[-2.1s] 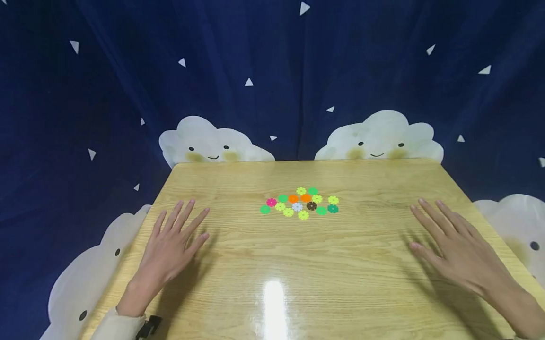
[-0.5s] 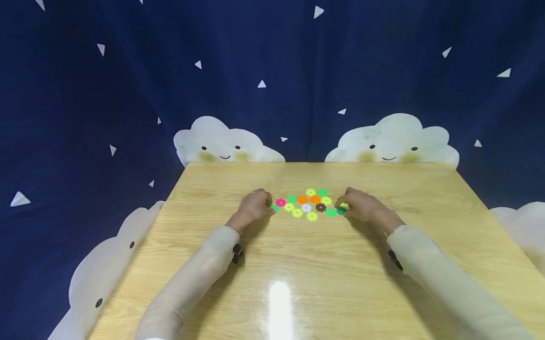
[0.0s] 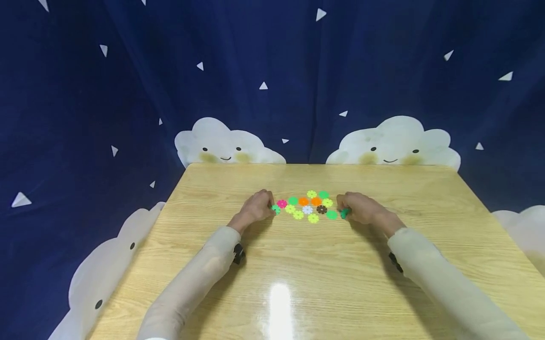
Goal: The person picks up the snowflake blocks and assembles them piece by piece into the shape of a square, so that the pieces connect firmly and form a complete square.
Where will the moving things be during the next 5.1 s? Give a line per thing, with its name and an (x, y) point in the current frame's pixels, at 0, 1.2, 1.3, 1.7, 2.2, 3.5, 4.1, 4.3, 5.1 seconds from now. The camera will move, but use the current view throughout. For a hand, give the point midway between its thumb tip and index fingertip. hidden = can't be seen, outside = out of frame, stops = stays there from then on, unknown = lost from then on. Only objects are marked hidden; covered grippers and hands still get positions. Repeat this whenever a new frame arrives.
light green snowflake block: (276, 210) (282, 199) (284, 200) (297, 206) (311, 220) (318, 230) (322, 230) (318, 229) (304, 224)
dark green snowflake block: (345, 213) (358, 207) (356, 208) (349, 209) (330, 214) (330, 228) (332, 227) (328, 225) (318, 224)
left hand: (277, 211) (283, 200) (286, 202) (297, 208) (310, 221) (320, 231) (321, 231) (319, 229) (319, 226)
right hand: (346, 217) (360, 206) (359, 206) (354, 209) (336, 215) (337, 224) (336, 224) (333, 225) (322, 226)

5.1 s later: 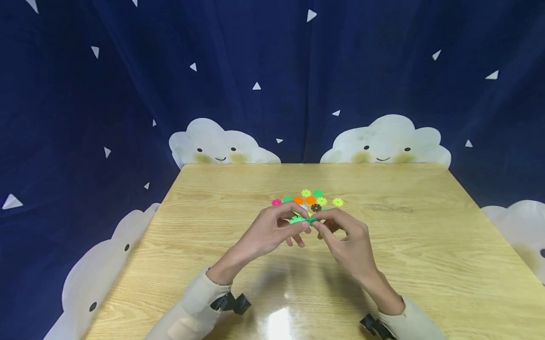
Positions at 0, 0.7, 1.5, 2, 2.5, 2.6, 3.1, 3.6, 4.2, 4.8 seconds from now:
light green snowflake block: (296, 221) (283, 220) (278, 221) (279, 222) (279, 223) (279, 223) (283, 223) (287, 229) (290, 236) (291, 240)
dark green snowflake block: (311, 221) (297, 221) (291, 221) (292, 221) (293, 223) (293, 222) (295, 221) (299, 225) (301, 227) (301, 231)
light green snowflake block: (326, 213) (326, 213) (326, 213) (325, 213) (326, 216) (325, 216) (322, 220) (319, 218) (314, 221) (312, 226)
left hand: (312, 223) (298, 224) (293, 224) (293, 225) (293, 226) (294, 226) (298, 225) (302, 227) (304, 229) (306, 234)
right hand: (315, 223) (333, 198) (327, 211) (326, 213) (326, 217) (325, 218) (322, 218) (321, 214) (317, 218) (315, 223)

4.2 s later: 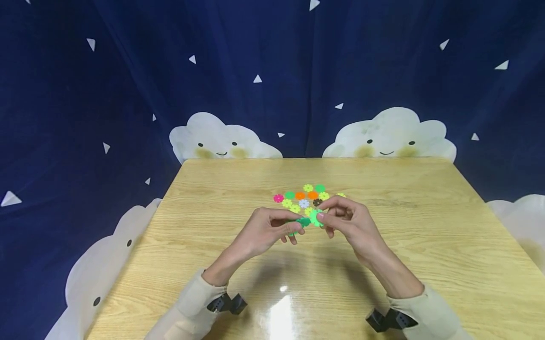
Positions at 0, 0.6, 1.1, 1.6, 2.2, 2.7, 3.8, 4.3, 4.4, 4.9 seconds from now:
light green snowflake block: (292, 231) (293, 236) (294, 236) (294, 234) (289, 228) (286, 227) (278, 225) (275, 224) stops
dark green snowflake block: (303, 223) (304, 226) (304, 225) (305, 224) (299, 225) (296, 226) (289, 222) (286, 223) stops
light green snowflake block: (317, 218) (316, 223) (317, 222) (315, 222) (310, 223) (306, 224) (299, 221) stops
right hand: (319, 214) (317, 219) (319, 219) (317, 218) (312, 215) (310, 216) (326, 198) (313, 207) (311, 207) (311, 212)

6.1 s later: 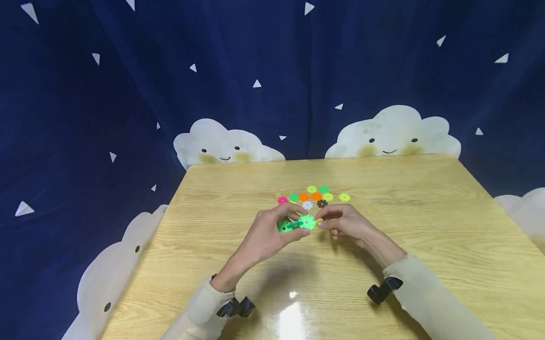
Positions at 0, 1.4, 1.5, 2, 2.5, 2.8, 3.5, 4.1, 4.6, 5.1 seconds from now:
light green snowflake block: (285, 227) (288, 228) (288, 227) (291, 223) (290, 222) (291, 223) (295, 229) (301, 248) (304, 257) (300, 257)
dark green snowflake block: (295, 225) (299, 225) (299, 224) (301, 221) (300, 221) (301, 222) (303, 225) (308, 238) (309, 245) (305, 246)
light green snowflake block: (307, 223) (311, 224) (312, 223) (314, 222) (314, 220) (315, 221) (316, 221) (316, 228) (315, 234) (308, 233)
left hand: (310, 223) (314, 224) (314, 224) (318, 222) (318, 221) (319, 222) (323, 221) (319, 219) (322, 224) (315, 224)
right hand: (318, 222) (325, 216) (326, 216) (329, 216) (331, 214) (331, 215) (330, 212) (324, 212) (319, 214) (332, 197)

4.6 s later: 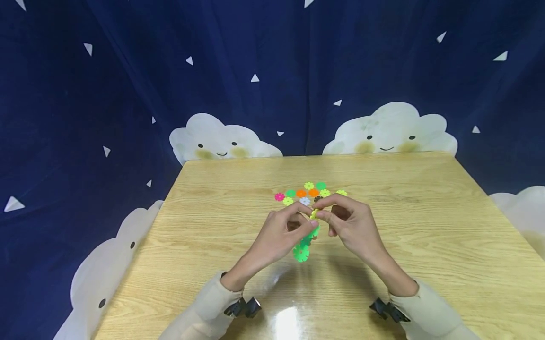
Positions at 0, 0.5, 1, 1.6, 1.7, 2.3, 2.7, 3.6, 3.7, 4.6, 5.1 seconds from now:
light green snowflake block: (301, 253) (297, 253) (297, 256) (290, 253) (290, 252) (289, 253) (289, 253) (292, 256) (293, 256) (293, 253) (292, 250)
dark green snowflake block: (307, 242) (302, 242) (299, 243) (294, 242) (294, 242) (293, 242) (294, 242) (298, 244) (298, 244) (296, 240) (296, 237)
light green snowflake block: (313, 230) (305, 230) (302, 231) (297, 230) (297, 230) (295, 230) (296, 230) (300, 232) (300, 232) (298, 227) (296, 224)
yellow snowflake block: (313, 214) (309, 218) (304, 220) (301, 218) (301, 218) (300, 218) (301, 217) (305, 220) (306, 220) (303, 216) (300, 211)
yellow snowflake block: (341, 193) (341, 193) (341, 193) (341, 193) (341, 193) (341, 193) (341, 194) (344, 199) (344, 200) (328, 204) (319, 208)
left hand: (319, 221) (312, 220) (305, 222) (303, 219) (303, 219) (302, 218) (304, 219) (307, 221) (308, 221) (305, 216) (302, 211)
right hand: (316, 211) (330, 194) (350, 181) (352, 185) (351, 186) (345, 190) (342, 194) (345, 195) (344, 196) (327, 199) (320, 206)

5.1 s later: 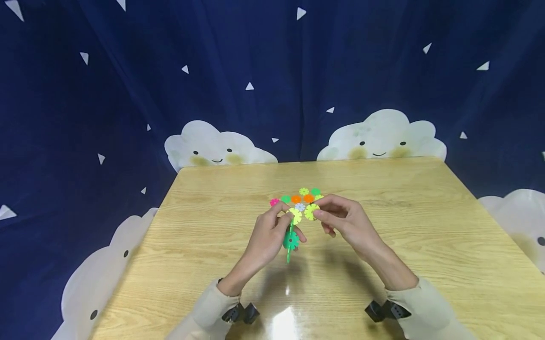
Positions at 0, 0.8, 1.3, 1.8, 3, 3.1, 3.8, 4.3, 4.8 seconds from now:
light green snowflake block: (288, 255) (294, 254) (294, 256) (293, 257) (306, 259) (305, 258) (291, 257) (285, 259) (286, 258)
yellow snowflake block: (295, 216) (298, 215) (298, 216) (300, 218) (292, 219) (290, 219) (281, 217) (277, 217) (276, 216)
yellow snowflake block: (312, 212) (310, 214) (307, 216) (308, 218) (306, 216) (305, 214) (295, 213) stops
right hand: (315, 211) (314, 214) (313, 219) (313, 220) (310, 217) (310, 216) (327, 197) (324, 200) (316, 205)

